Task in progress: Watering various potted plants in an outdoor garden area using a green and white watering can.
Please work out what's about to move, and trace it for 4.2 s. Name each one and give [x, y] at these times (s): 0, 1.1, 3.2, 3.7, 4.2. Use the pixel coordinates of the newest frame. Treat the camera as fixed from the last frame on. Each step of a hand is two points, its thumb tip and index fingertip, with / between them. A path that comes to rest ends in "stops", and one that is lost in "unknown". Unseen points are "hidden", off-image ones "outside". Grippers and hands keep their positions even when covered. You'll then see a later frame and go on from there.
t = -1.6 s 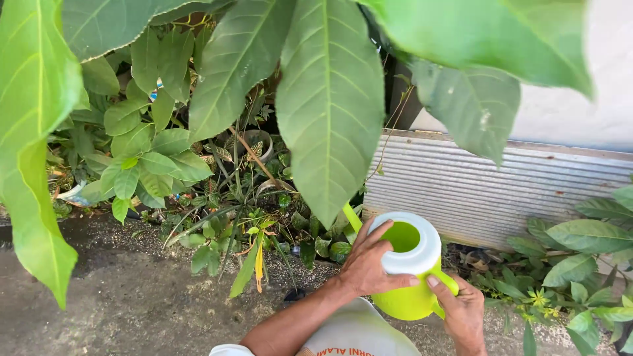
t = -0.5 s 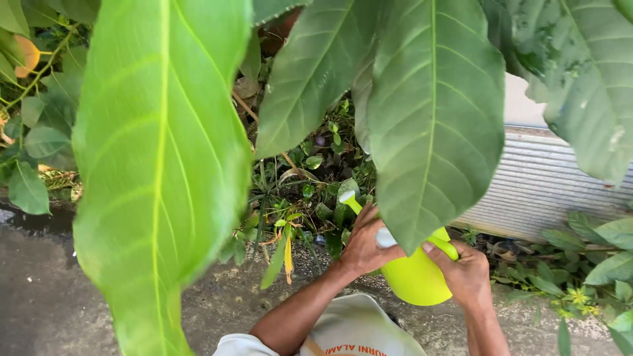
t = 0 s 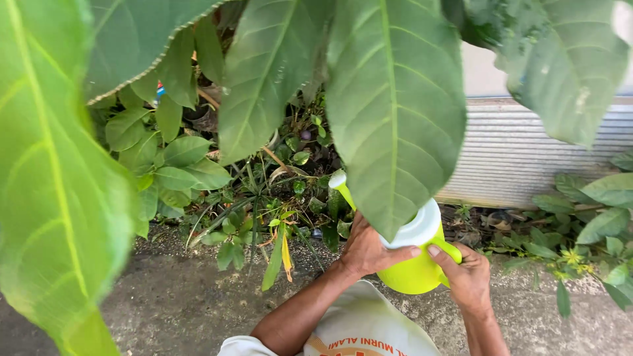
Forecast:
green and white watering can: [408, 247] [441, 257] [361, 258] [292, 271] [182, 287]
left hand: [418, 256]/[410, 216] [449, 270]/[426, 241] [296, 231]/[303, 238] [214, 249]/[222, 262] [74, 258]/[69, 250]
right hand: [434, 251]/[432, 252] [467, 259]/[465, 262] unknown

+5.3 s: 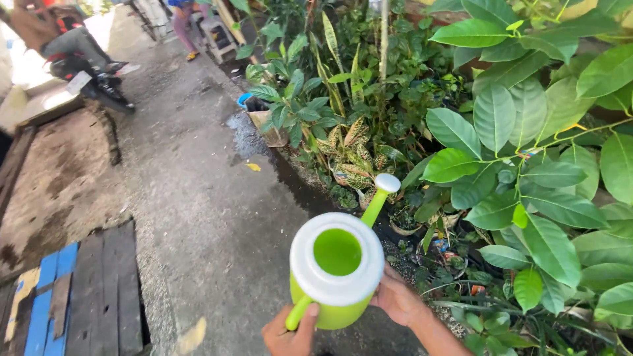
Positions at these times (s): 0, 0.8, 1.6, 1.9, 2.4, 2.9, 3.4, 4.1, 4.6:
green and white watering can: [336, 270] [277, 236] [323, 176] [326, 152] [335, 140] [349, 133] [369, 125] [368, 121] [381, 115]
left hand: [313, 306]/[309, 309] [248, 247]/[240, 223] [303, 163]/[305, 147] [309, 135]/[315, 121] [317, 130]/[322, 117] [335, 112]/[341, 100] [358, 100]/[365, 87] [345, 105]/[350, 94] [369, 89]/[375, 76]
right hand: [378, 269]/[367, 253] [339, 208]/[343, 203] [388, 166]/[403, 161] [389, 153]/[406, 153] [400, 142]/[420, 141] [413, 140]/[431, 139] [436, 138]/[456, 139] [440, 121]/[461, 116] [458, 117]/[474, 118]

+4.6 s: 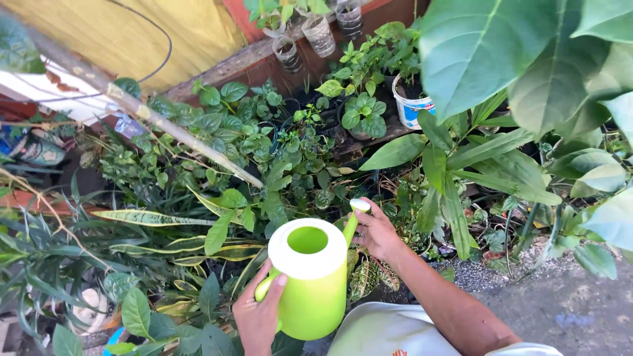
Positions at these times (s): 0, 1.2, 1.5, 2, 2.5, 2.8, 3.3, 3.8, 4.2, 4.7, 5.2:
green and white watering can: [309, 277] [316, 260] [318, 259] [320, 256] [321, 278] [317, 295] [316, 301] [313, 307] [316, 309] [320, 309] [333, 303]
left hand: [282, 278]/[269, 259] [286, 260]/[275, 245] [288, 258]/[276, 243] [297, 252]/[287, 233] [295, 278]/[283, 260] [290, 296]/[279, 277] [293, 303]/[281, 282] [287, 310]/[275, 289] [293, 314]/[279, 294] [300, 311]/[285, 293] [321, 301]/[307, 281]
right hand: [357, 211]/[361, 198] [359, 197]/[358, 188] [359, 193]/[357, 187] [368, 198]/[367, 193] [374, 215]/[378, 206] [369, 228]/[370, 218] [363, 234]/[362, 230] [360, 238]/[360, 235] [363, 238]/[364, 229] [367, 239]/[364, 233] [379, 239]/[374, 238]

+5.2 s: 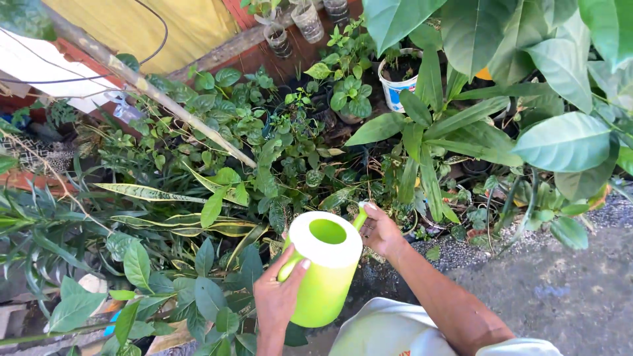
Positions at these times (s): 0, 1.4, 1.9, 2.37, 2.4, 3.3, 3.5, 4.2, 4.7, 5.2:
green and white watering can: [320, 267] [319, 255] [324, 245] [317, 249] [315, 250] [311, 247] [312, 245] [305, 245] [305, 248] [308, 243]
left hand: [306, 264]/[293, 245] [297, 254]/[283, 237] [307, 240]/[294, 224] [293, 248]/[281, 232] [292, 249]/[279, 232] [291, 241]/[278, 225] [294, 239]/[282, 221] [279, 246]/[266, 230] [280, 249]/[266, 234] [287, 238]/[274, 223]
right hand: [367, 206]/[363, 205] [362, 195]/[360, 195] [358, 192]/[355, 192] [348, 202]/[356, 190] [347, 203]/[356, 190] [346, 204]/[349, 193] [348, 201]/[354, 190] [340, 202]/[349, 184] [336, 202]/[345, 186] [337, 198]/[338, 192]

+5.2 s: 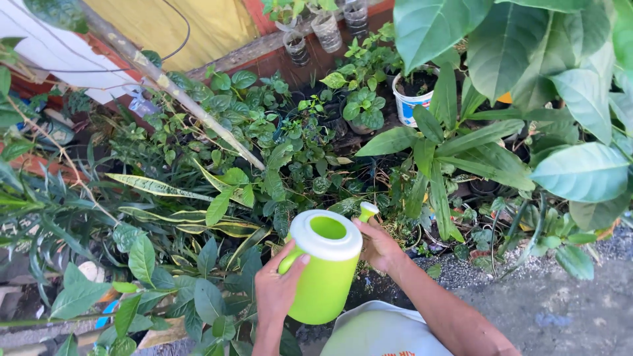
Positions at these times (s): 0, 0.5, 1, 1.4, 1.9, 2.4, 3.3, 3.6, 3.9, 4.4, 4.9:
left hand: [304, 258]/[292, 240] [309, 260]/[296, 241] [295, 270]/[283, 251] [300, 271]/[287, 252] [305, 265]/[293, 246] [301, 270]/[289, 250] [304, 269]/[291, 249] [315, 264]/[302, 243] [313, 268]/[301, 248] [302, 274]/[289, 255] [305, 269]/[293, 250]
right hand: [355, 221]/[355, 215] [357, 223]/[357, 216] [351, 227]/[360, 210] [356, 232]/[360, 220] stops

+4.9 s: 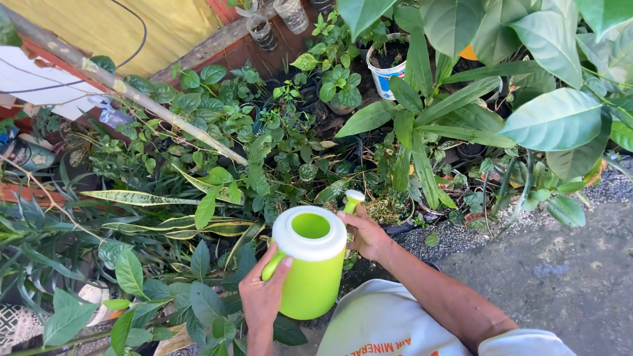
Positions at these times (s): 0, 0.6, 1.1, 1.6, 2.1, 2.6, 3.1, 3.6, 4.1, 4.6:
green and white watering can: [309, 261] [310, 254] [303, 253] [308, 244] [313, 242] [316, 246] [301, 247] [301, 257] [317, 266] [322, 266]
left hand: [287, 261]/[274, 243] [292, 254]/[278, 235] [278, 260]/[265, 241] [283, 251]/[271, 230] [296, 240]/[289, 215] [297, 246]/[289, 220] [273, 258]/[260, 235] [276, 264]/[262, 242] [300, 268]/[286, 244] [305, 267]/[290, 244]
right hand: [341, 215]/[345, 202] [343, 208]/[348, 196] [339, 211]/[349, 191] [350, 208]/[364, 188] [361, 207]/[373, 198] [363, 215]/[359, 207] [346, 214]/[367, 189] [343, 216]/[353, 196] [356, 222]/[361, 208] [359, 220]/[365, 206]

